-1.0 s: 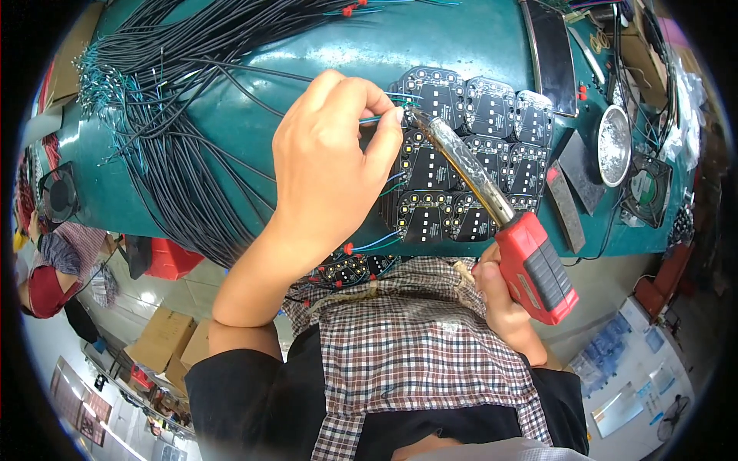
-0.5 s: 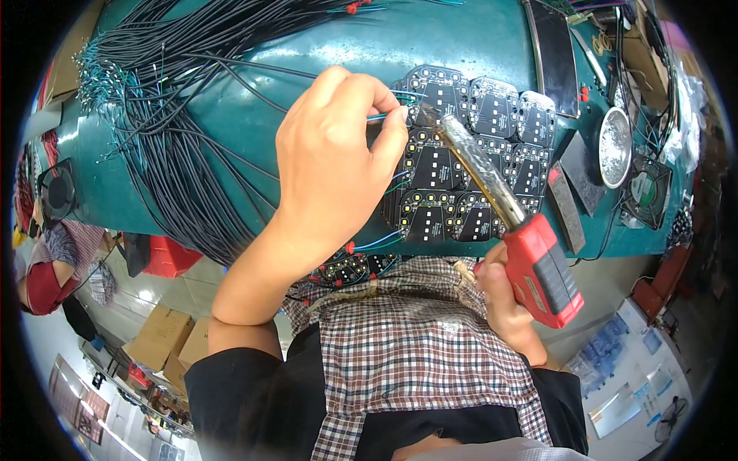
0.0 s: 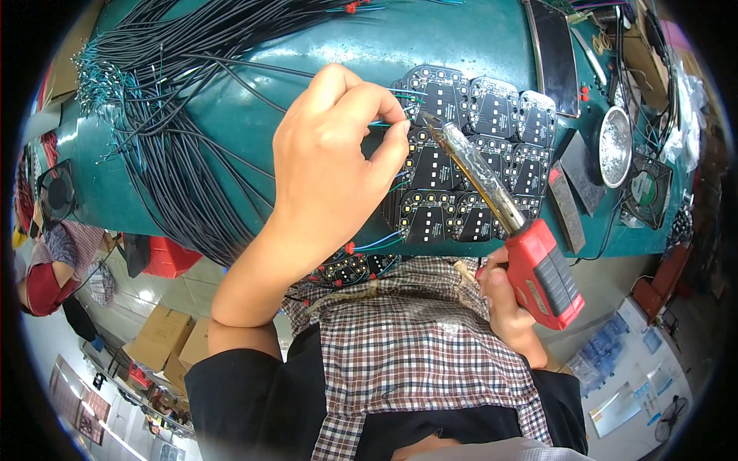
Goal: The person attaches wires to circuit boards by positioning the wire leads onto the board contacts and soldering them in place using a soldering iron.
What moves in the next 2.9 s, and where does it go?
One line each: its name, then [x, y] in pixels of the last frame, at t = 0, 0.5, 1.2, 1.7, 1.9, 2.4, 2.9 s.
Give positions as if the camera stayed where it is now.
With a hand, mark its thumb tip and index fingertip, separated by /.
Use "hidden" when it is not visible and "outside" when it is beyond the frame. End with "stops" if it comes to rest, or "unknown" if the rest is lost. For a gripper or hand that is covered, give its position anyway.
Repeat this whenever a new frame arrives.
red soldering gun: [522, 234] [515, 233] [543, 241] [571, 233] [555, 237] [523, 230] [536, 235]
black cable with blue and green leads: hidden hidden hidden [485, 137] [412, 126] [407, 125] [406, 126]
left hand: [394, 129]/[388, 122] [392, 123]/[387, 119] [383, 90]/[375, 80] [448, 123]/[438, 121] [434, 117]/[423, 117] [431, 120]/[414, 120] [425, 114]/[412, 116]
right hand: [476, 274]/[483, 257] [474, 275]/[482, 258] [503, 273]/[502, 276] [525, 266]/[519, 268] [515, 272]/[513, 269] [482, 269]/[492, 257] [490, 272]/[495, 258]

